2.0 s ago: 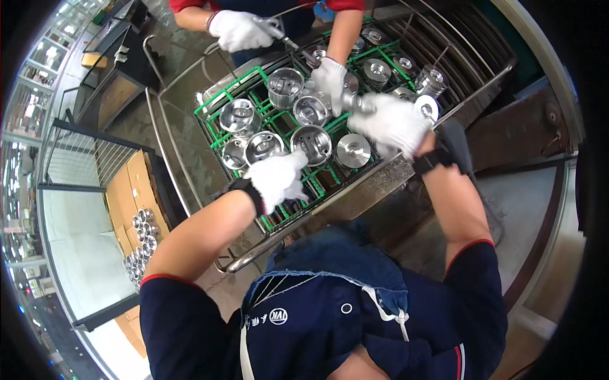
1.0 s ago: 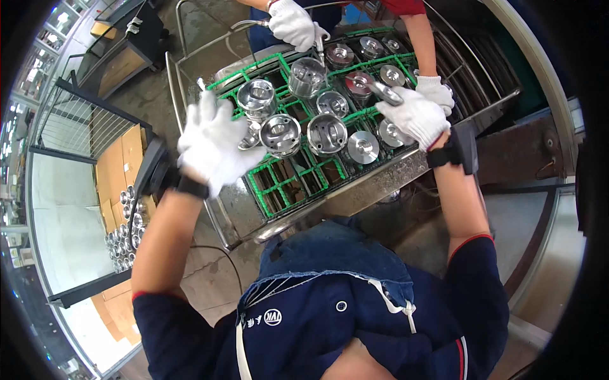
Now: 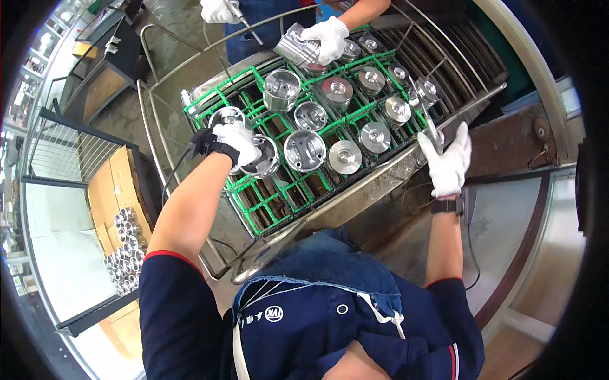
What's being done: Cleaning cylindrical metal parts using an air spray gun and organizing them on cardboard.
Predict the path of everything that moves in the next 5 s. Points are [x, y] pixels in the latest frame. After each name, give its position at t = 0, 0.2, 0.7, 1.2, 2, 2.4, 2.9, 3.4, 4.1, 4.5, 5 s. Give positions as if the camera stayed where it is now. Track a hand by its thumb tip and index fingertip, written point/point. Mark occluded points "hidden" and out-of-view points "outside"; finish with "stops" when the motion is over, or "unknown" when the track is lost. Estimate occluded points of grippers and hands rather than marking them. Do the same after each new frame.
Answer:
silver metal piston: [228, 123] [224, 132] [214, 127] [111, 280] [157, 306] [134, 269] [109, 245] [103, 251] [122, 245] [128, 241] [112, 243]
silver metal piston: [260, 156] [260, 155] [275, 168] [160, 281] [185, 293] [156, 260] [123, 231] [113, 236] [133, 238] [138, 234] [118, 240]
silver metal piston: [304, 151] [304, 151] [318, 145] [325, 114] [296, 97] [122, 292] [119, 179] [102, 185] [108, 196] [120, 221] [114, 227]
silver metal piston: [282, 90] [282, 90] [282, 90] [292, 84] [221, 5] [83, 247] [96, 165] [87, 176] [97, 191] [111, 221] [108, 229]
left hand: [257, 151]/[242, 145] [254, 151]/[243, 146] [257, 162]/[249, 149] [144, 295]/[130, 282] [177, 297]/[175, 297] [151, 262]/[151, 260] [119, 232]/[120, 235] [111, 236]/[112, 241] [130, 241]/[131, 242] [136, 237]/[136, 237] [128, 224]/[128, 230]
right hand: [423, 135]/[459, 121] [387, 113]/[403, 92] [321, 144]/[327, 138] [315, 65]/[312, 63] [334, 57]/[319, 13] [122, 251]/[108, 221] [121, 166]/[119, 159] [101, 175]/[102, 174] [107, 190]/[108, 191] [118, 219]/[121, 219] [116, 225]/[114, 230]

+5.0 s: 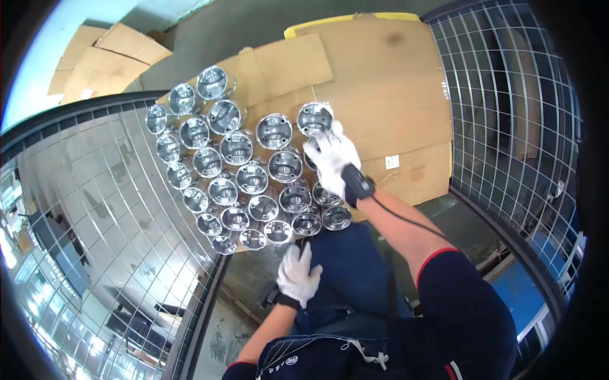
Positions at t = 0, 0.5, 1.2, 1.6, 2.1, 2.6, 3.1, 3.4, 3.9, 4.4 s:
left hand: [317, 269]/[307, 244] [315, 290]/[308, 266] [324, 346]/[352, 317] outside outside outside outside outside [311, 374]/[331, 370] [315, 379]/[330, 371]
right hand: [322, 163]/[310, 145] [394, 277]/[398, 269] [315, 378]/[323, 374] outside outside outside outside outside outside outside

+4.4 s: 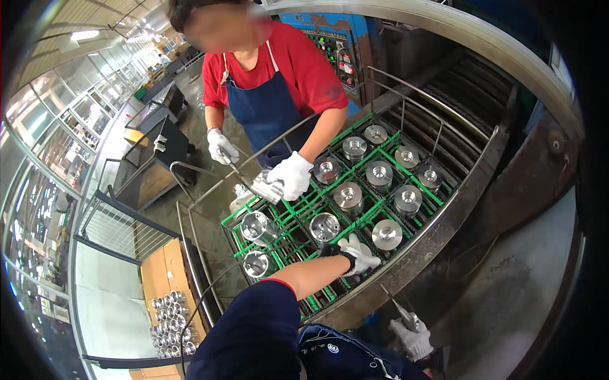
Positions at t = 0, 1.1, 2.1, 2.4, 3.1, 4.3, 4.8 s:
air spray gun: [407, 317] [386, 323] [369, 322] [340, 315] [367, 306] [371, 336] [355, 313]
silver metal piston: [358, 258] [284, 271] [268, 258] [283, 270] [275, 259] [268, 260] [292, 257]
left hand: [377, 261]/[350, 242] [289, 289]/[271, 215] [250, 246]/[279, 225] [280, 276]/[287, 222] [267, 247]/[296, 236] [253, 246]/[283, 222] [281, 245]/[284, 245]
right hand: [396, 322]/[399, 321] [378, 315]/[384, 305] [362, 323]/[364, 307] [334, 315]/[339, 296] [365, 309]/[371, 294] [378, 326]/[382, 314] [361, 306]/[362, 290]

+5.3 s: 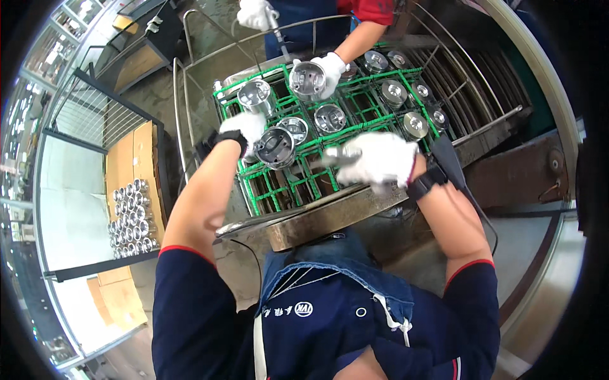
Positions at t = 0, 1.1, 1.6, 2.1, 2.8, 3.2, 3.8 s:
air spray gun: [338, 159] [349, 110] [487, 176] [475, 213] [488, 169] [476, 173] [458, 174]
silver metal piston: [393, 150] [393, 150] [393, 150] [385, 148] [431, 113] [406, 100] [395, 106]
left hand: [259, 131]/[252, 129] [346, 222]/[342, 217] [389, 139]/[378, 124] [399, 165]/[384, 131] [423, 153]/[408, 68] [384, 83]/[382, 71] [389, 109]/[376, 75]
right hand: [343, 161]/[348, 151] [351, 126]/[358, 121] [477, 192]/[475, 189] [464, 223]/[464, 223] [476, 178]/[469, 174] [464, 188]/[455, 182] [445, 179]/[437, 167]

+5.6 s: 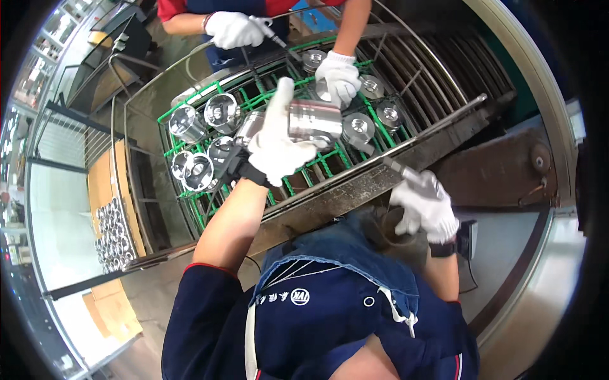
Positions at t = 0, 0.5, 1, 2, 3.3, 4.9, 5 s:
air spray gun: [414, 178] [401, 172] [341, 86] [266, 80] [400, 126] hidden hidden
silver metal piston: [198, 172] [198, 172] [198, 172] [198, 172] [198, 172] [177, 165] [155, 169]
silver metal piston: [314, 123] [298, 123] [292, 139] [284, 143] [284, 143] [310, 152] [279, 159]
silver metal piston: [188, 124] [188, 124] [188, 124] [188, 124] [188, 124] [150, 117] [115, 126]
silver metal piston: [251, 128] [251, 128] [251, 128] [251, 128] [251, 128] [267, 123] [232, 117]
left hand: [288, 98]/[316, 106] [292, 126]/[294, 121] [278, 157]/[269, 162] [186, 285]/[187, 274] [143, 216]/[120, 189] [155, 133]/[151, 129] [139, 152]/[136, 141]
right hand: [392, 198]/[395, 194] [387, 184]/[390, 180] [336, 120]/[345, 118] [264, 113]/[270, 105] [384, 128]/[411, 113] [298, 127]/[297, 121] [281, 136]/[284, 129]

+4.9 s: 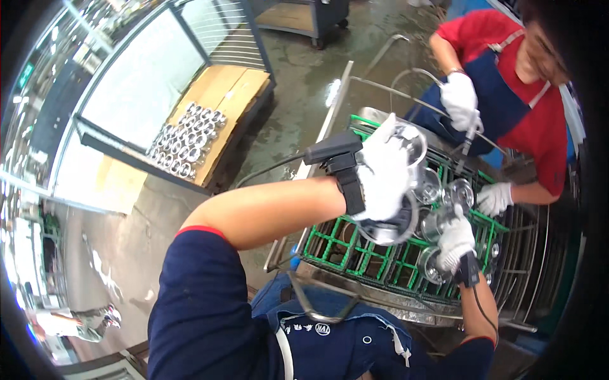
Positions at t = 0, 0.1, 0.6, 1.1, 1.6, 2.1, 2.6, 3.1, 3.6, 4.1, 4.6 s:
silver metal piston: [388, 217] [385, 218] [193, 172] [203, 152] [182, 120] [166, 120] [178, 133] [172, 125] [172, 125] [172, 125] hidden
silver metal piston: [437, 265] [431, 265] [376, 254] [217, 208] [244, 84] [227, 79] [228, 81] [185, 102] [188, 119] [180, 114] hidden
silver metal piston: [403, 147] [380, 126] [176, 133] [187, 133] [166, 115] [153, 117] [165, 129] [164, 123] [164, 123] [164, 123] hidden
silver metal piston: [439, 224] [445, 214] [384, 187] [216, 126] [244, 62] [226, 66] [227, 73] [181, 93] [177, 115] [172, 111] hidden
left hand: [392, 165]/[392, 157] [386, 182]/[386, 163] [197, 161]/[196, 155] [201, 148]/[199, 148] [179, 120]/[177, 123] [163, 121]/[163, 122] [171, 135]/[171, 135] [178, 123]/[174, 121] [209, 128]/[206, 133] [196, 126]/[196, 130] [195, 122]/[197, 127]
right hand: [440, 235]/[442, 228] [437, 243]/[442, 238] [395, 283]/[422, 266] [260, 180]/[275, 171] [258, 76]/[260, 74] [234, 67]/[236, 72] [232, 75]/[236, 78] [186, 97]/[184, 98] [179, 114]/[181, 110] [207, 104]/[206, 102] [228, 96]/[241, 88]

